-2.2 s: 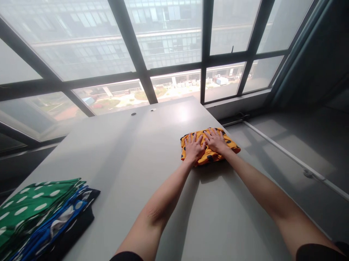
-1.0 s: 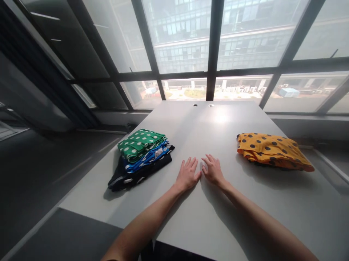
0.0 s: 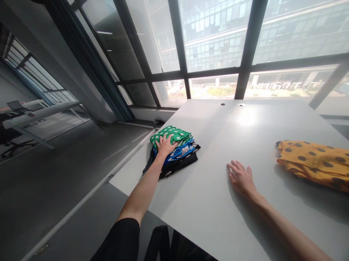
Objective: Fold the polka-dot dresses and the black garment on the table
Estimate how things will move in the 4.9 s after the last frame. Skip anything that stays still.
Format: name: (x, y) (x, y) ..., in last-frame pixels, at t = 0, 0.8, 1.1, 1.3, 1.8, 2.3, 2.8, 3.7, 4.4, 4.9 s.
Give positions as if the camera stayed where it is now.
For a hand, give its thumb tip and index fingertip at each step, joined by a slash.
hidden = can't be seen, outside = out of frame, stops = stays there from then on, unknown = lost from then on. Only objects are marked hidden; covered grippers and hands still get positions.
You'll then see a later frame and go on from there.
green polka-dot dress: (171, 136) (171, 136) (171, 135) (170, 134) (208, 148) (228, 159) (228, 178) stops
blue polka-dot dress: (179, 151) (179, 151) (179, 151) (179, 151) (179, 151) (179, 151) (179, 151) (165, 141) stops
black garment with white dots: (174, 165) (174, 165) (174, 165) (174, 165) (174, 165) (174, 165) (174, 165) (157, 162) (163, 163) (163, 163)
left hand: (177, 143)/(172, 135) (175, 148)/(173, 136) (171, 145)/(172, 138) (170, 137)/(169, 138) (213, 155)/(216, 150) (222, 173)/(235, 170) (223, 186)/(225, 171) (186, 144)/(185, 139) (253, 218)/(250, 191) (258, 183)/(250, 170)
right hand: (232, 172)/(227, 166) (232, 172)/(227, 166) (231, 172)/(227, 166) (231, 172)/(227, 166) (223, 172)/(238, 155) (259, 170)/(251, 172) (254, 185)/(250, 173) (233, 189)/(229, 174) (268, 193)/(260, 188) (282, 192)/(268, 194)

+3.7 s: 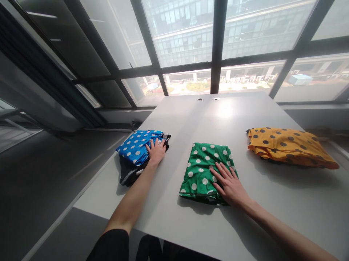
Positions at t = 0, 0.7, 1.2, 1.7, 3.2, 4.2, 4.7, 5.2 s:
green polka-dot dress: (208, 172) (208, 172) (208, 172) (208, 175) (196, 166) (197, 170) (212, 186) (211, 186)
left hand: (165, 145)/(164, 140) (231, 205)/(228, 181) (234, 172)/(226, 161) (207, 157)/(207, 154) (179, 149)/(181, 147) (182, 169)/(194, 165) (179, 164)/(188, 161) (181, 176)/(193, 179)
right hand: (213, 182)/(209, 169) (241, 180)/(235, 176) (252, 176)/(242, 180) (239, 179)/(232, 175) (210, 181)/(208, 169) (215, 198)/(207, 180) (237, 217)/(225, 199) (236, 204)/(228, 201)

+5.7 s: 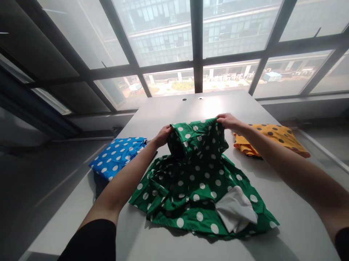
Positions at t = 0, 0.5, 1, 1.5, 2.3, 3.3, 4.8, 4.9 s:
green polka-dot dress: (199, 181) (195, 172) (197, 175) (197, 175) (194, 175) (197, 174) (193, 166) (193, 166)
left hand: (178, 125)/(179, 129) (179, 125)/(181, 124) (190, 138)/(192, 131) (154, 184)/(165, 178) (167, 184)/(172, 185) (171, 132)/(171, 133) (177, 100)/(176, 102) (177, 104)/(176, 105)
right hand: (215, 120)/(214, 123) (209, 121)/(209, 123) (202, 135)/(202, 130) (237, 199)/(222, 195) (233, 200)/(227, 199) (229, 116)/(231, 117) (212, 79)/(212, 80) (212, 80)/(212, 82)

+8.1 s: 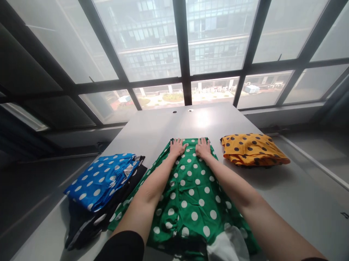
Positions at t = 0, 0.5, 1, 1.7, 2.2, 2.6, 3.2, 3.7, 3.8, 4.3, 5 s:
green polka-dot dress: (190, 192) (190, 192) (190, 192) (190, 192) (196, 184) (197, 188) (197, 186) (200, 189) stops
left hand: (186, 144)/(184, 140) (182, 143)/(177, 138) (195, 171)/(197, 164) (207, 219)/(210, 203) (218, 209)/(222, 209) (212, 189)/(218, 190) (214, 210)/(218, 210) (211, 188)/(213, 174) (212, 189)/(213, 174) (190, 183)/(188, 171) (197, 189)/(195, 174)
right hand: (197, 147)/(199, 140) (196, 142)/(199, 135) (198, 166)/(192, 161) (241, 212)/(235, 206) (236, 216)/(226, 203) (227, 186)/(228, 187) (236, 197)/(235, 203) (213, 186)/(206, 174) (211, 185)/(207, 172) (216, 185)/(213, 172) (212, 192)/(211, 177)

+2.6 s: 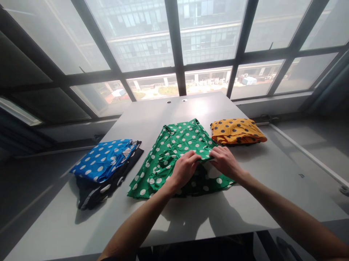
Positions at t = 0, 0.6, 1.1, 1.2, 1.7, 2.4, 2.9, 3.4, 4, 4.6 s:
green polka-dot dress: (184, 159) (185, 159) (187, 160) (187, 160) (187, 160) (187, 160) (188, 183) (186, 183) (188, 180) (182, 148)
left hand: (197, 160)/(202, 160) (199, 177)/(202, 178) (198, 163)/(200, 152) (199, 164)/(201, 152) (181, 161)/(180, 151) (187, 165)/(186, 154) (184, 170)/(184, 159) (175, 146)/(173, 139) (171, 136)/(167, 135) (163, 111)/(162, 113)
right hand: (211, 158)/(211, 159) (218, 167)/(217, 172) (200, 160)/(194, 152) (199, 160)/(196, 151) (204, 161)/(202, 152) (200, 167)/(199, 155) (197, 174)/(195, 161) (186, 146)/(187, 138) (190, 131)/(192, 129) (190, 108)/(190, 107)

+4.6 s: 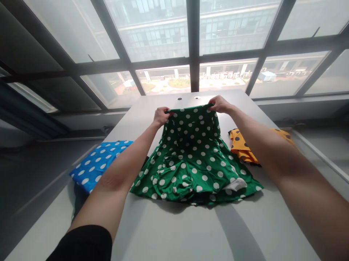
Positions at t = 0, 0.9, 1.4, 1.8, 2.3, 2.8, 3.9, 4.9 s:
green polka-dot dress: (194, 159) (194, 168) (196, 169) (195, 167) (193, 166) (193, 166) (193, 166) (193, 190)
left hand: (175, 112)/(172, 113) (168, 180)/(171, 181) (186, 157)/(189, 155) (200, 160)/(198, 149) (198, 160)/(196, 149) (191, 150)/(186, 143) (199, 188)/(191, 169) (206, 190)/(204, 171)
right hand: (207, 110)/(208, 109) (227, 185)/(225, 190) (215, 153)/(218, 149) unknown

